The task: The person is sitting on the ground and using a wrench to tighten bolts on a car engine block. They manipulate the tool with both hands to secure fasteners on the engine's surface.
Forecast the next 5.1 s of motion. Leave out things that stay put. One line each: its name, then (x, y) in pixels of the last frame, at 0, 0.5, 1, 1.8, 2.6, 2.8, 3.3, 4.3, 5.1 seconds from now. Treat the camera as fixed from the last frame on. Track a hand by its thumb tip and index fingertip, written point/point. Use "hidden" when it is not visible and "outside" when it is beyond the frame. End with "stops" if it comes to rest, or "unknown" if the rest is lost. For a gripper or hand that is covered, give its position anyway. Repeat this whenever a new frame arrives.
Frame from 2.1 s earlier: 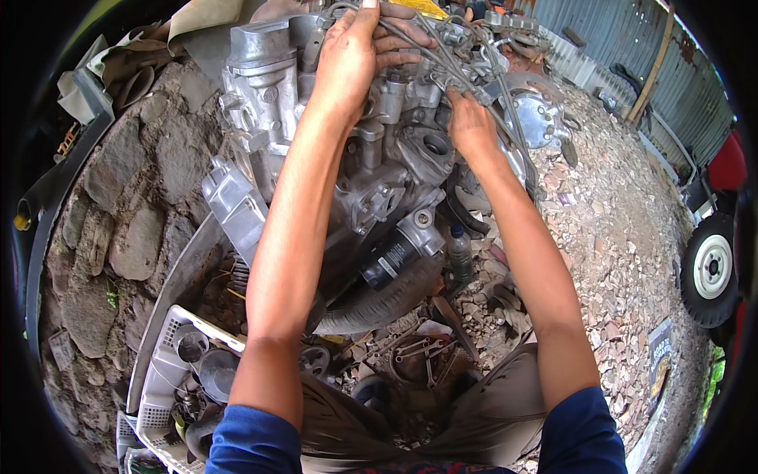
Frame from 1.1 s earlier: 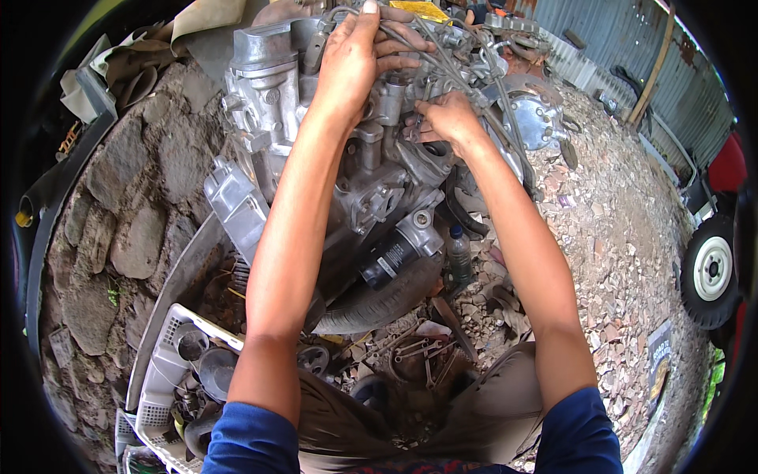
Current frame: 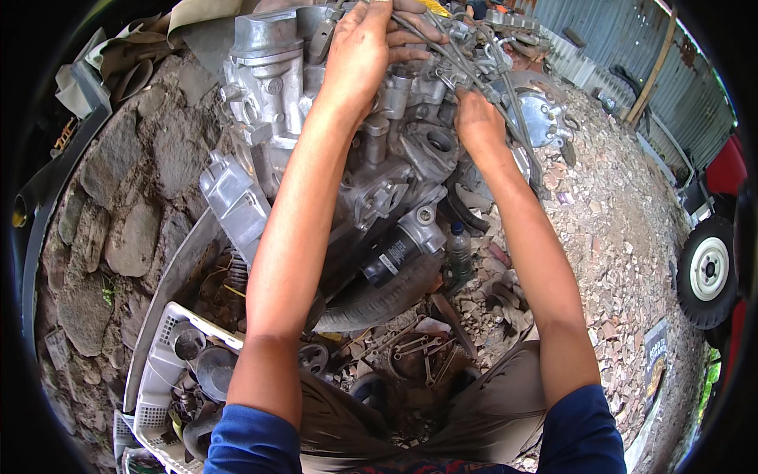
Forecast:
small silver combination wrench: (454, 89) (449, 93) (438, 98) (454, 87) (452, 91) (451, 92) (450, 95) hidden (458, 96)
right hand: (464, 105)/(461, 96) (456, 112)/(455, 103) (435, 100)/(442, 111) (465, 102)/(463, 91) (432, 102)/(439, 110) (435, 100)/(447, 104) (452, 107)/(458, 102) (434, 97)/(443, 104) (460, 103)/(466, 101)

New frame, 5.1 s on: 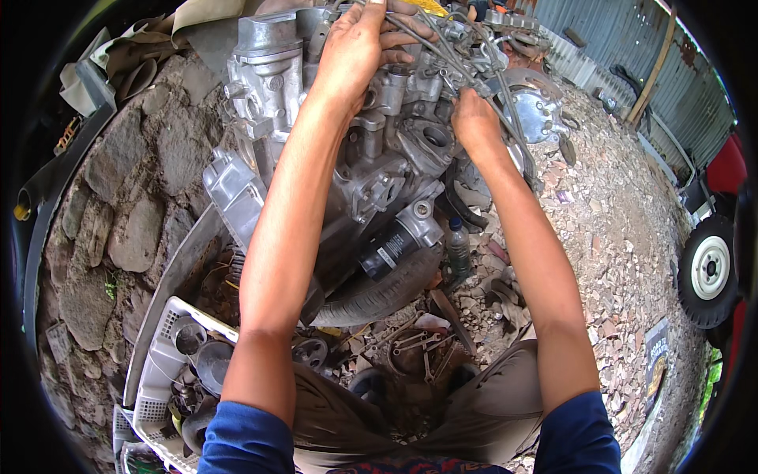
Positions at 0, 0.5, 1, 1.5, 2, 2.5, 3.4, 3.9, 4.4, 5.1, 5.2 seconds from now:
small silver combination wrench: (455, 94) (452, 87) (445, 89) (438, 92) (453, 86) (454, 84) hidden hidden (452, 92) (452, 84) (448, 86)
right hand: (456, 100)/(462, 99) (460, 97)/(458, 87) (431, 96)/(439, 102) (433, 99)/(447, 102) (462, 100)/(460, 88) (465, 98)/(457, 85) (430, 101)/(442, 103) (421, 102)/(437, 105) (456, 106)/(460, 90) (468, 108)/(457, 86) (465, 109)/(454, 87)

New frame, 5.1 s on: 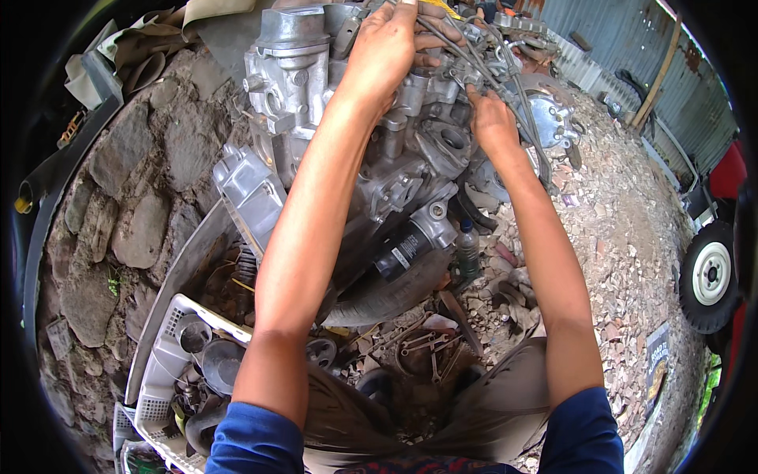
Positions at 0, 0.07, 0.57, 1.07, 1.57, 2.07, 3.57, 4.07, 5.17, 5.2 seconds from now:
small silver combination wrench: (465, 88) (462, 89) (464, 91) (465, 93) (468, 95) (470, 92) (463, 93) (468, 96) (451, 97) (452, 97)
right hand: (481, 112)/(471, 89) (478, 112)/(468, 90) (433, 102)/(445, 106) (461, 103)/(474, 97) (474, 104)/(475, 96) (478, 103)/(478, 91) (467, 104)/(477, 98) (472, 106)/(473, 100) (449, 109)/(464, 106) (449, 109)/(464, 105)

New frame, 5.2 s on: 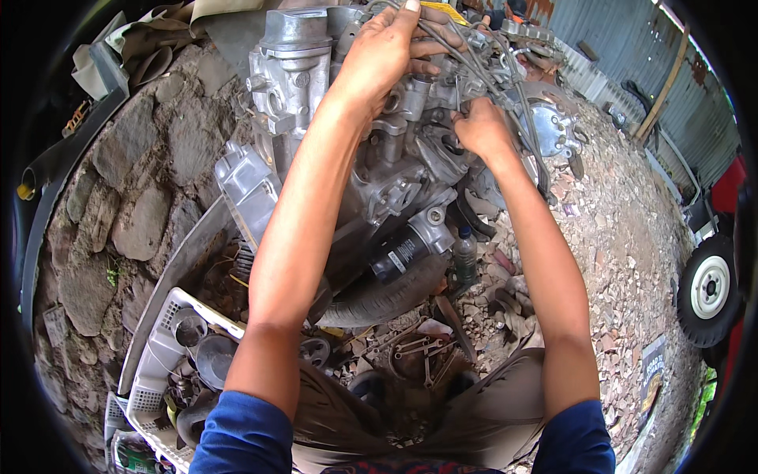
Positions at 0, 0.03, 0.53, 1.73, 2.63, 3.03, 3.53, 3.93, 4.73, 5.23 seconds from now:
small silver combination wrench: (458, 102) (459, 102) (473, 100) (462, 99) (465, 106) (477, 100) (471, 97) (459, 98) stops
right hand: (456, 114)/(471, 112) (456, 114)/(471, 111) (478, 110)/(482, 103) (466, 127)/(470, 119) (458, 107)/(466, 109) (482, 110)/(484, 99) (484, 119)/(479, 99) (463, 117)/(465, 114) (456, 107)/(466, 117) (457, 115)/(469, 121)

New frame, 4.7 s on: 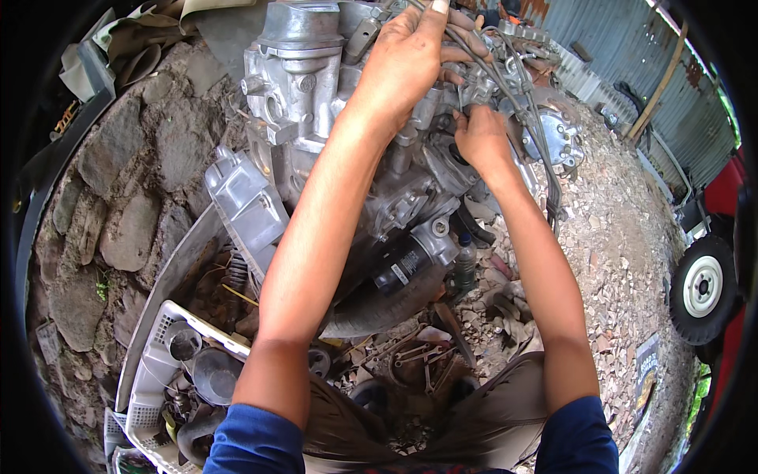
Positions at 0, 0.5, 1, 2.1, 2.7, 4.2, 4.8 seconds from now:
left hand: (438, 2)/(465, 25) (440, 2)/(468, 26) (436, 6)/(461, 27) (436, 3)/(462, 26) (436, 5)/(461, 24) outside outside

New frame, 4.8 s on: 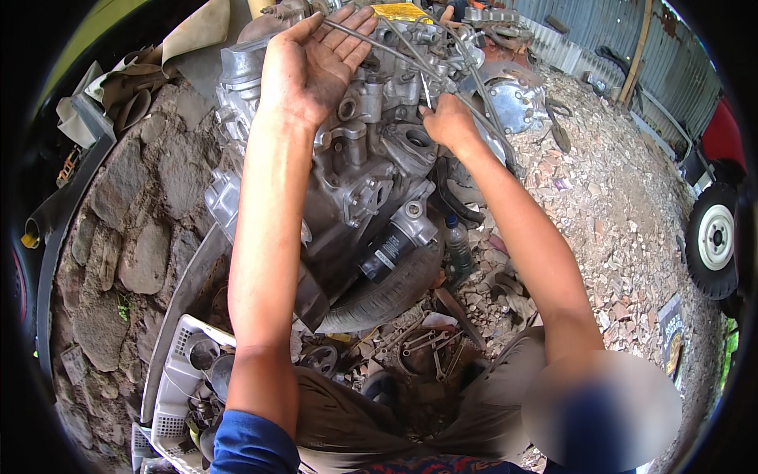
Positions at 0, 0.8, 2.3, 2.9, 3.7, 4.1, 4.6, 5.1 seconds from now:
small silver combination wrench: (429, 98) (443, 178) (475, 330) hidden hidden hidden hidden hidden
thin bent metal fuel lines: (405, 57) (437, 83) hidden hidden hidden hidden hidden hidden
left hand: (316, 14)/(352, 9) (399, 44)/(395, 44) (399, 359)/(399, 351) (420, 362)/(420, 360) (386, 346)/(399, 331) (380, 348)/(391, 338) (391, 350)/(395, 348) (407, 358)/(410, 356)
right hand: (422, 109)/(439, 109) (440, 194)/(443, 189) (494, 327)/(487, 324) (473, 307)/(472, 300) (447, 327)/(445, 316) (450, 317)/(447, 310) (452, 334)/(455, 327) (474, 357)/(464, 353)

